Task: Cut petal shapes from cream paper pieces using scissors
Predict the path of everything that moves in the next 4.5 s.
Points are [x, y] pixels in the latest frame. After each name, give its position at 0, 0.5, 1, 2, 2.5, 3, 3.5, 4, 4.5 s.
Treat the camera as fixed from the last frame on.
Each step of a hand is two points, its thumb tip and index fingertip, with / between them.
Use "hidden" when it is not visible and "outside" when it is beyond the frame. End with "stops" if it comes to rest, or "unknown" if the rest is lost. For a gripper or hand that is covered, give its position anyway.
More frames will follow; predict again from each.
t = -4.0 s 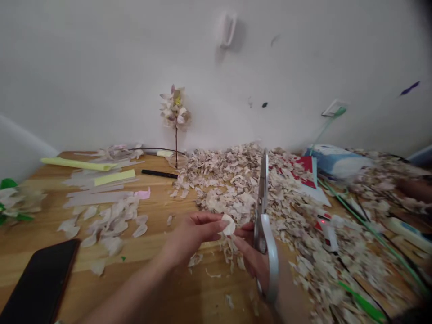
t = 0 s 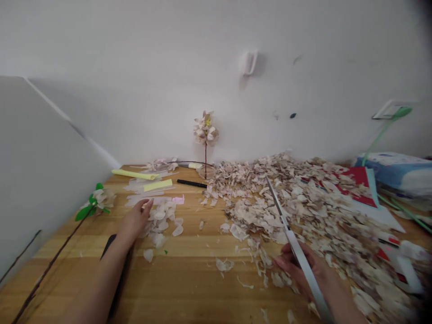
white-handled scissors: [289, 234] [307, 235] [299, 234] [286, 232] [291, 227] [295, 222] [286, 221] [284, 220] [282, 217]
cream paper piece: hidden hidden hidden [257, 246] [273, 246] [273, 243] [268, 244] [267, 242] [268, 239]
left hand: [153, 200]/[151, 202] [200, 226]/[203, 221] [258, 249]/[270, 245] [247, 243]/[257, 240] [268, 242]/[264, 233] [267, 240]/[263, 229] [270, 245]/[281, 245] [266, 244]/[277, 240] [263, 242]/[263, 216]
right hand: [274, 257]/[283, 255] [298, 258]/[303, 251] unknown

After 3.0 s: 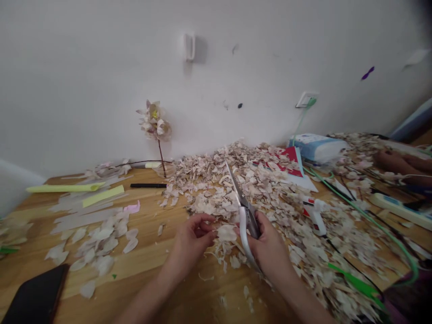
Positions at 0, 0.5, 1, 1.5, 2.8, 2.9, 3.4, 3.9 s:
white-handled scissors: [244, 207] [236, 208] [234, 208] [233, 206] [240, 205] [240, 205] [238, 208] [241, 214]
cream paper piece: [226, 233] [221, 235] [221, 233] [222, 230] [223, 231] [221, 229] [222, 239] [211, 222]
left hand: [219, 233]/[216, 222] [222, 237]/[231, 234] [219, 236]/[229, 229] [216, 236]/[216, 209] [213, 233]/[211, 208] [217, 234]/[214, 208] [226, 243]/[224, 240] [217, 221]/[211, 214]
right hand: [239, 228]/[242, 221] [236, 231]/[238, 226] [230, 232]/[233, 224] [229, 230]/[232, 222] [235, 228]/[239, 223] [233, 230]/[238, 223] [228, 229]/[237, 222] [224, 236]/[233, 229]

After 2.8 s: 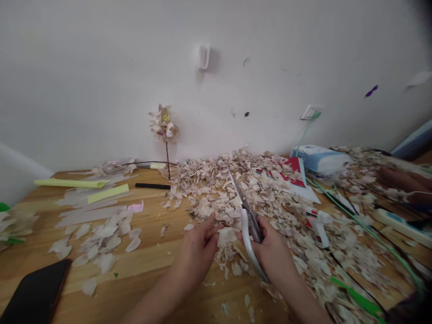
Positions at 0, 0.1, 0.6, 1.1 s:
white-handled scissors: [246, 211] [246, 211] [243, 214] [246, 220]
cream paper piece: [227, 236] [226, 233] [226, 244] [217, 225]
left hand: [218, 237]/[216, 212] [222, 238]/[219, 212] [232, 248]/[229, 245] [224, 224]/[217, 218]
right hand: [239, 234]/[244, 229] [238, 235]/[243, 229] [234, 234]/[242, 228] [229, 241]/[237, 235]

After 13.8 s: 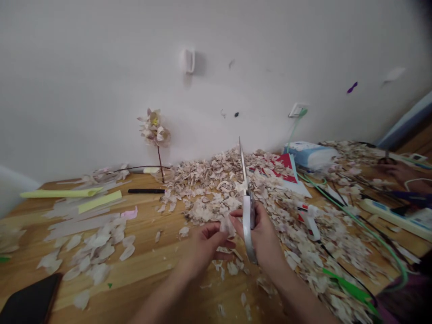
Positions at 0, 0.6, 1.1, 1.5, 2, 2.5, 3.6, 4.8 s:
white-handled scissors: [247, 197] [240, 198] [232, 199] [229, 201] [223, 205] [231, 203] [236, 201] [240, 234]
cream paper piece: [227, 226] [224, 227] [222, 225] [220, 228] [219, 231] [221, 229] [219, 226] [196, 204]
left hand: [234, 230]/[234, 232] [231, 230]/[233, 233] [226, 225]/[232, 232] [224, 228]/[231, 234] [219, 234]/[230, 232] [221, 239]/[230, 231] [221, 226]/[219, 225] [198, 202]/[195, 201]
right hand: [230, 215]/[239, 211] [224, 220]/[234, 213] [225, 223]/[231, 215] [225, 223]/[232, 217] [226, 230]/[231, 222] [224, 228]/[233, 219] [224, 220]/[234, 215] [240, 258]/[240, 241]

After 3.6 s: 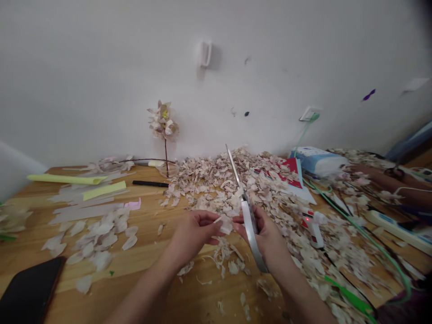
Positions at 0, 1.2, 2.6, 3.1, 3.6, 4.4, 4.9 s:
white-handled scissors: [244, 201] [243, 234] [231, 238] [227, 240] [225, 243] [228, 243] [231, 241]
cream paper piece: [225, 224] [205, 200] [201, 200] [202, 198] [198, 198] [208, 205] [211, 205]
left hand: [227, 224]/[225, 223] [207, 198]/[203, 197] [203, 198]/[201, 201] [202, 198]/[201, 201] [198, 202]/[200, 200] [212, 211]/[218, 210] [213, 214]/[218, 209]
right hand: [231, 219]/[241, 215] [243, 258]/[243, 241] [230, 261]/[227, 253] unknown

